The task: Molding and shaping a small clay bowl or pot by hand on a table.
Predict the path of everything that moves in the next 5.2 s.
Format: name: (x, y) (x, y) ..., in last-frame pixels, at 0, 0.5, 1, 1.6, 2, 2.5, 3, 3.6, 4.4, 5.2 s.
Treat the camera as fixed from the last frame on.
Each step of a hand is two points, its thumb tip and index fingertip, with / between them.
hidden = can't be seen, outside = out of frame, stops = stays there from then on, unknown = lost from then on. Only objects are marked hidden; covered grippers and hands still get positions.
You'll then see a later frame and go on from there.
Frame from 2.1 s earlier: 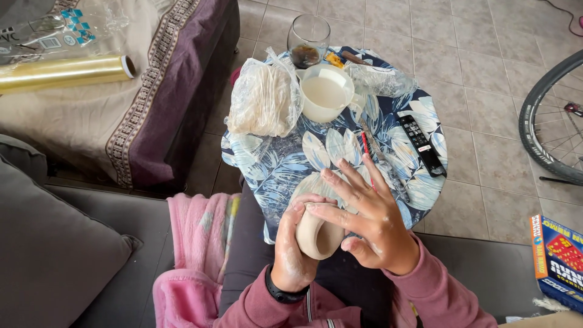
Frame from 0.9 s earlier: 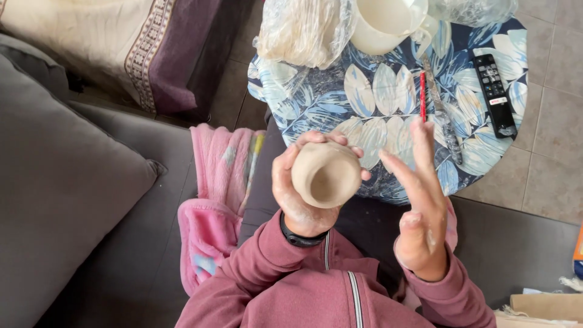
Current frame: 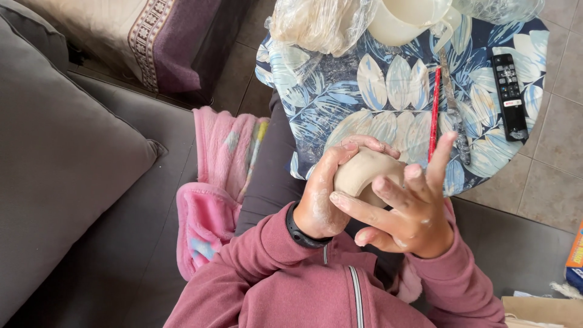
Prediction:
small beige clay pot: (366, 177) (367, 182) (343, 167) (378, 207) (385, 213) (385, 221) (386, 230) (386, 189) (357, 180) (363, 187)
left hand: (347, 148)/(377, 148) (348, 143)/(379, 146) (312, 146)/(332, 131) (368, 164)/(398, 176) (383, 170)/(414, 192) (398, 183)/(419, 211) (411, 206)/(397, 224) (369, 157)/(403, 158) (314, 161)/(354, 139) (317, 146)/(373, 150)
right hand: (352, 241)/(331, 199) (384, 238)/(377, 211) (361, 232)/(343, 181) (397, 250)/(393, 213) (402, 253)/(399, 222) (430, 194)/(395, 232) (431, 212)/(400, 248) (390, 236)/(368, 198) (447, 202)/(428, 129) (386, 236)/(350, 164)

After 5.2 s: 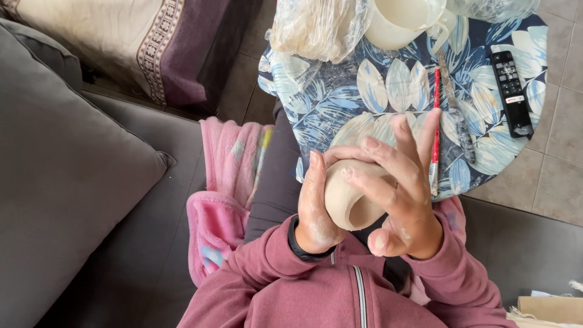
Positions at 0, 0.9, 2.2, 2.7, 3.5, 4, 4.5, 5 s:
small beige clay pot: (357, 194) (344, 198) (331, 175) (362, 193) (324, 172) (339, 202) (352, 170) (373, 145)
left hand: (311, 156)/(365, 158) (311, 187)/(340, 179) (297, 151)/(313, 141) (343, 157)/(371, 158) (349, 166)/(297, 153) (320, 236)/(340, 220) (317, 225)/(331, 170) (336, 145)/(342, 90)
right hand: (380, 242)/(344, 172) (370, 188)/(360, 158) (389, 227)/(373, 146) (472, 174)/(357, 169) (368, 226)/(330, 182) (391, 241)/(334, 200) (374, 198)/(361, 172) (365, 189)/(380, 164)

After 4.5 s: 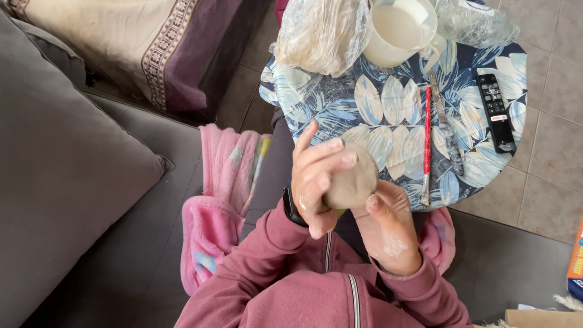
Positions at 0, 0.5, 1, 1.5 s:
small beige clay pot: (350, 176) (369, 154) (329, 166) (315, 167)
left hand: (315, 228)/(331, 174) (335, 152)/(341, 102) (291, 137)/(329, 129) (279, 156)/(306, 137)
right hand: (370, 204)/(358, 179) (360, 196)/(375, 173) (348, 220)/(334, 162) (335, 214)/(315, 183)

